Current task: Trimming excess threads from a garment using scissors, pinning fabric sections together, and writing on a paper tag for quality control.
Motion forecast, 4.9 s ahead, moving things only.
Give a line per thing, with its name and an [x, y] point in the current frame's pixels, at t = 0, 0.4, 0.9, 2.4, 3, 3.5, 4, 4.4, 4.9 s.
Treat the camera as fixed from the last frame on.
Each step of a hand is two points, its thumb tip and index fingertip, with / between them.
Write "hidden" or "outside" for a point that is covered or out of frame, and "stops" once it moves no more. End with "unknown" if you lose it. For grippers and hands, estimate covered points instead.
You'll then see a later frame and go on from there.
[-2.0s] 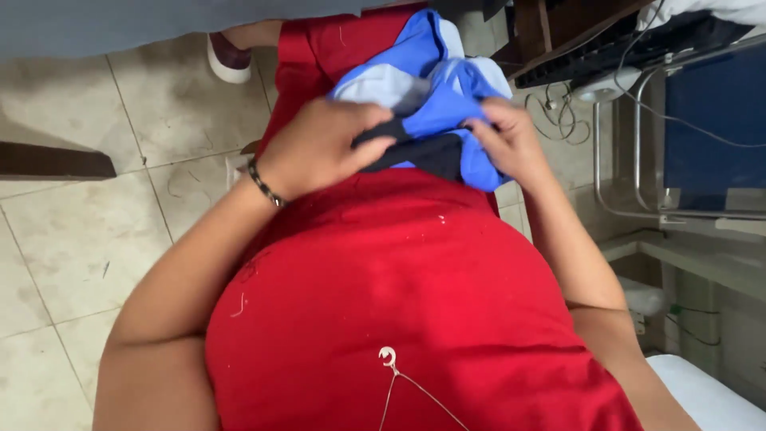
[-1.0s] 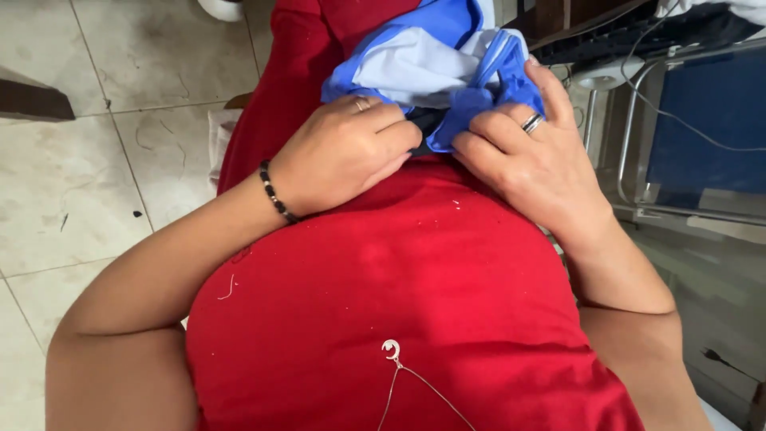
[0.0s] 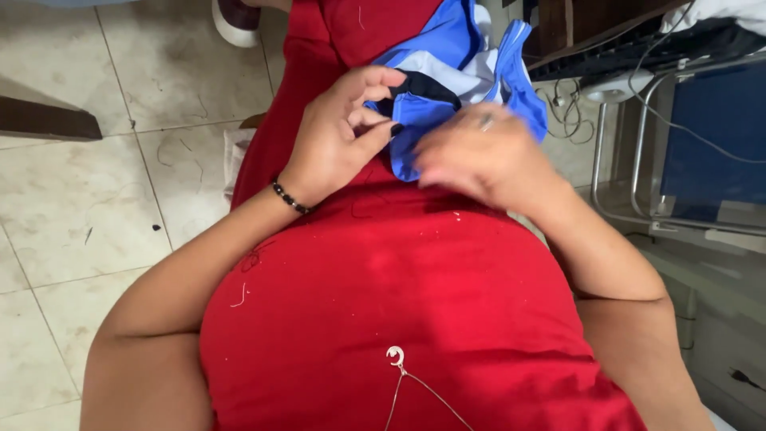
blue, light blue and black garment: [448, 84] [433, 90] [441, 98] [440, 86] [451, 86] [460, 98] [449, 96] [457, 106] [459, 104]
left hand: [391, 123]/[395, 83] [394, 138]/[386, 78] [394, 142]/[403, 88] [390, 133]/[410, 93] [402, 112]/[407, 112] [448, 137]/[449, 130] [449, 160]/[458, 142] [451, 149]/[470, 146] [454, 166]/[464, 162]
right hand: [417, 178]/[414, 158] [405, 103]/[410, 91] [448, 93]/[462, 98] [420, 112]/[409, 113] [403, 171]/[429, 144] [575, 89]/[551, 80] [481, 143]/[453, 108] [493, 138]/[482, 132] [485, 130]/[475, 119]

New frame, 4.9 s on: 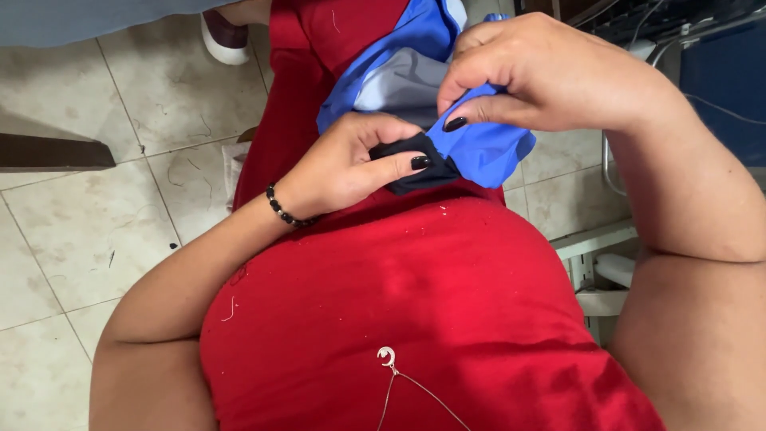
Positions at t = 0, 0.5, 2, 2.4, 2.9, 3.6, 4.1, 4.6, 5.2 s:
left hand: [425, 161]/[436, 156] [426, 158]/[428, 156] [423, 159]/[428, 148] [422, 159]/[428, 148] [419, 159]/[424, 145] [418, 157]/[423, 139] [418, 161]/[416, 151] [418, 164]/[425, 147] [426, 172]/[423, 163]
right hand: [452, 124]/[442, 113] [452, 151]/[447, 132] [460, 121]/[462, 130] [496, 114]/[503, 81] [479, 111]/[477, 115] [447, 144]/[442, 135] [566, 47]/[560, 70] [449, 139]/[450, 143] [442, 123]/[448, 131]

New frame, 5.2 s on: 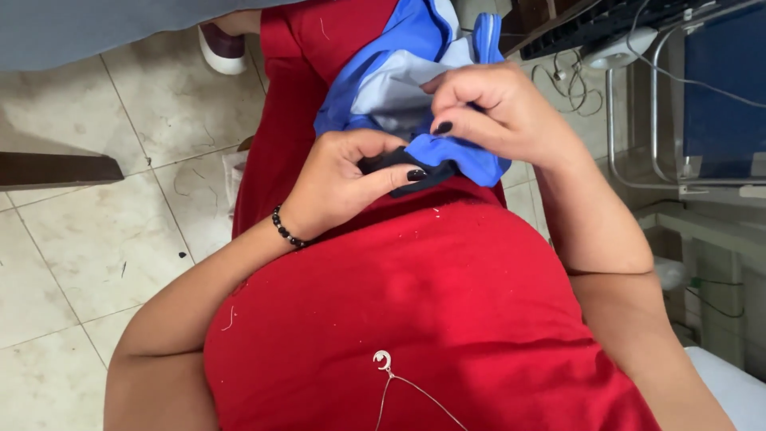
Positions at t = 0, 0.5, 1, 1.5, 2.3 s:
blue, light blue and black garment: [416, 103] [412, 105] [417, 108] [421, 96] [403, 114]
left hand: [419, 172]/[416, 164] [417, 172]/[414, 168] [417, 179]/[426, 172] [370, 45]/[377, 55] [368, 156]/[348, 172]
right hand: [432, 123]/[439, 130] [429, 140]/[432, 147] [453, 140]/[412, 119] [387, 275]/[346, 210] [363, 94]/[369, 119]

